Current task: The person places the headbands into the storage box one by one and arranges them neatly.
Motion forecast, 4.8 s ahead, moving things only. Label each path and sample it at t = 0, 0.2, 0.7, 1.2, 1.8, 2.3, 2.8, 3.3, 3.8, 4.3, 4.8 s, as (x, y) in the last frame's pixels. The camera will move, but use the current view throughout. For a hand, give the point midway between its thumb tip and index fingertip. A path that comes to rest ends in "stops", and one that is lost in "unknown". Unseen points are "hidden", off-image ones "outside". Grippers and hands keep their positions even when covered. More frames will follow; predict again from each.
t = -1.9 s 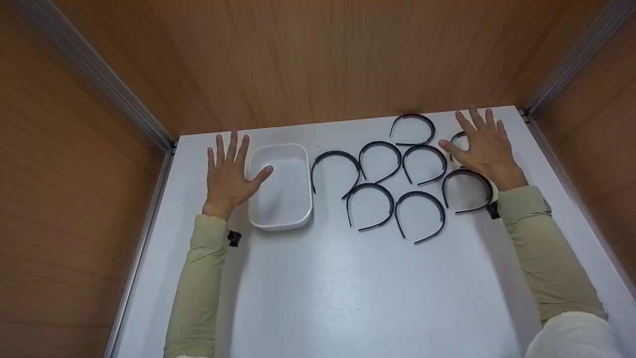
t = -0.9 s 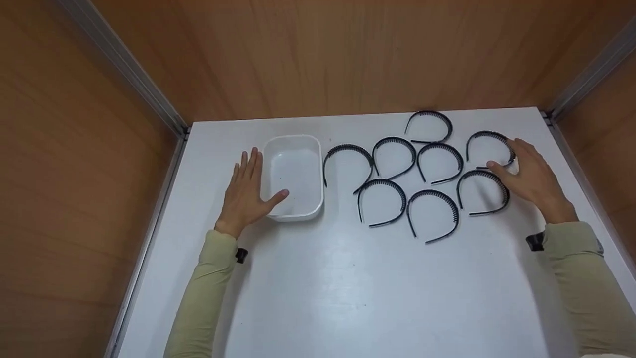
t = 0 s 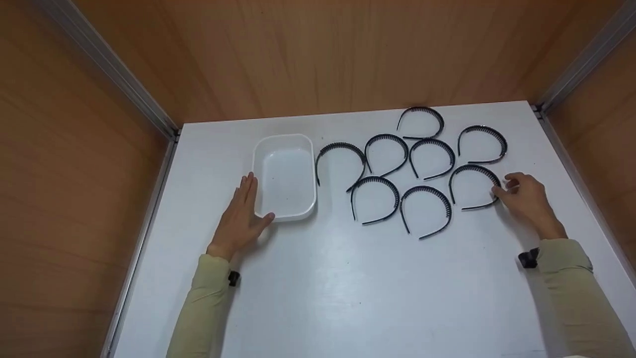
black toothed headband: (474, 187) (474, 187) (478, 189) (478, 189) (482, 184) (469, 176) (442, 167) (428, 167) (409, 164) (392, 162) (375, 160)
right hand: (495, 183) (494, 187) (496, 190) (496, 187) (502, 181) (487, 171) (463, 161) (447, 158) (429, 154) (411, 152) (393, 148)

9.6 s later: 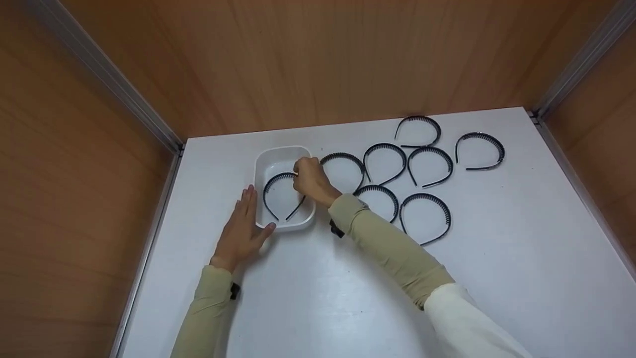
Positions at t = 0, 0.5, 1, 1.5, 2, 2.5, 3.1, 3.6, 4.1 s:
right hand: (291, 177) (290, 175) (296, 177) (315, 179) (346, 178) (377, 177) (401, 183) (426, 193) (440, 203)

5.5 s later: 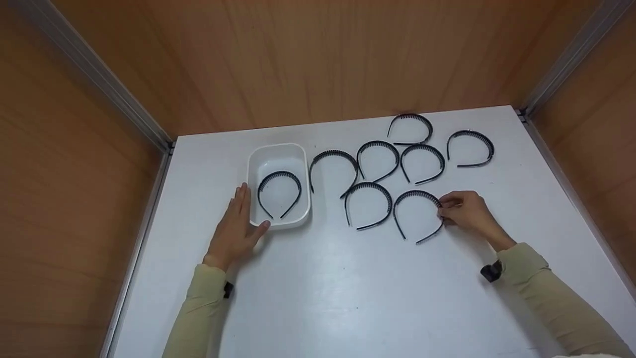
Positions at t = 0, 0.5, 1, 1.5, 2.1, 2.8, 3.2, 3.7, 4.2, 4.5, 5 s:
black toothed headband: (418, 215) (422, 215) (421, 208) (419, 203) (408, 197) (391, 186) (377, 181) (358, 179) (338, 176) (329, 176) (312, 177)
right hand: (435, 208) (438, 205) (438, 196) (435, 193) (425, 185) (407, 176) (394, 169) (374, 165) (355, 162) (344, 162) (328, 163)

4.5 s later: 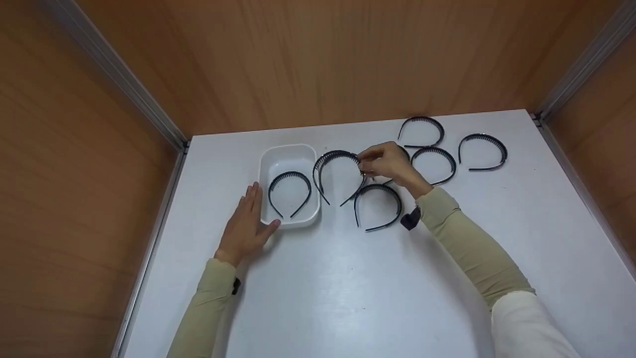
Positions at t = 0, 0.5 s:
black toothed headband: (339, 177) (322, 178)
right hand: (354, 164) (338, 164)

